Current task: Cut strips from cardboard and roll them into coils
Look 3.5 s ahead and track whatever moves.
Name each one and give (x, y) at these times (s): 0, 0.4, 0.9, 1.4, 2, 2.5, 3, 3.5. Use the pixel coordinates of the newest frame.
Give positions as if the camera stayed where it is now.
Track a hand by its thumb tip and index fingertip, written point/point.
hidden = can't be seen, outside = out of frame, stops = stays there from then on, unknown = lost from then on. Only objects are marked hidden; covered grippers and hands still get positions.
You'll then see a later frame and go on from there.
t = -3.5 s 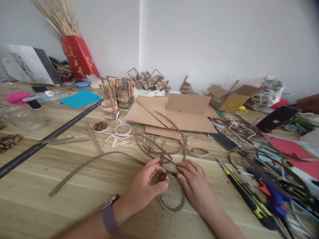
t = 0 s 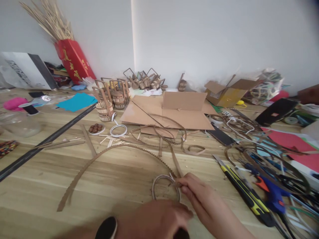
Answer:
small rolled cardboard coil: hidden (156, 181) (150, 180) (156, 189) (157, 190) (155, 188) (154, 185) (158, 188)
curled corrugated cardboard strip: (176, 184) (166, 181) (163, 185) (164, 189) (171, 196) (176, 194) (198, 195) (200, 196)
left hand: (184, 236)/(185, 214) (158, 180)/(161, 174) (151, 179)/(157, 180) (155, 190)/(163, 187) (158, 191)/(165, 187) (157, 188)/(162, 182) (153, 182)/(158, 182) (157, 184)/(161, 186)
right hand: (182, 188)/(172, 190) (175, 184)/(164, 189) (165, 184)/(161, 193) (162, 191)/(163, 204) (162, 193)/(166, 206) (164, 190)/(161, 184) (162, 195)/(156, 183) (163, 194)/(157, 190)

